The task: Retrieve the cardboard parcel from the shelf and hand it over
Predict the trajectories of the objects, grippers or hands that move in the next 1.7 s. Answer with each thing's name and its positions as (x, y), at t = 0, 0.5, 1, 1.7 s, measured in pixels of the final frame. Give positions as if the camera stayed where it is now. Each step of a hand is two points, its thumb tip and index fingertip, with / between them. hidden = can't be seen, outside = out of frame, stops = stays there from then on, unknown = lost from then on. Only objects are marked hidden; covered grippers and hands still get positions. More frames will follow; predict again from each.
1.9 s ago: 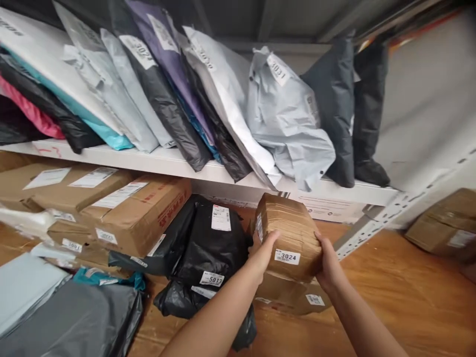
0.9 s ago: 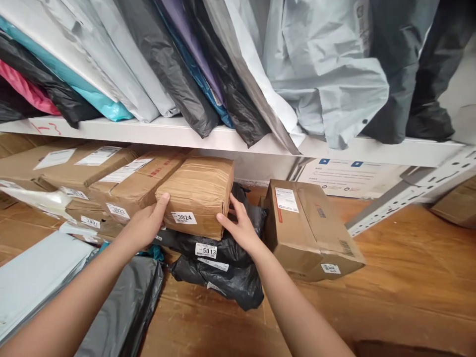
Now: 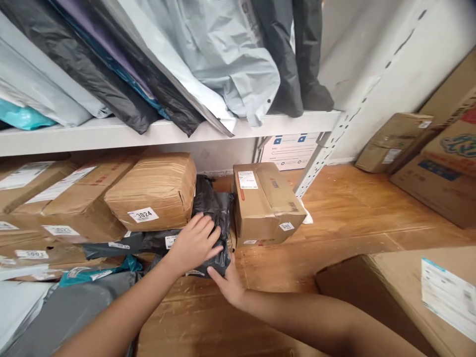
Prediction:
left hand: (219, 245)/(217, 227) (192, 237)/(203, 215) (193, 236)/(202, 217) (182, 232)/(205, 222)
right hand: (209, 266)/(214, 248) (202, 256)/(216, 233) (213, 243)/(221, 225) (212, 251)/(217, 231)

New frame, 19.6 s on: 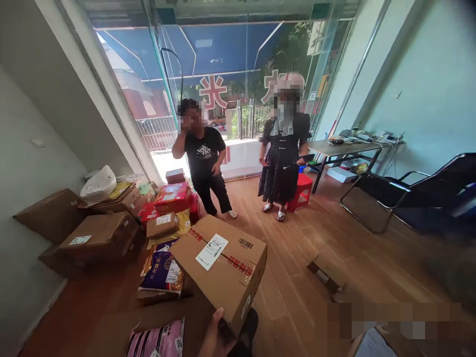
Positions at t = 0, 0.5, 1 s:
cardboard parcel with red-printed tape: (220, 264) (274, 209) (301, 186)
left hand: (221, 308)/(233, 309) (270, 224)/(275, 231) (297, 191)/(307, 207)

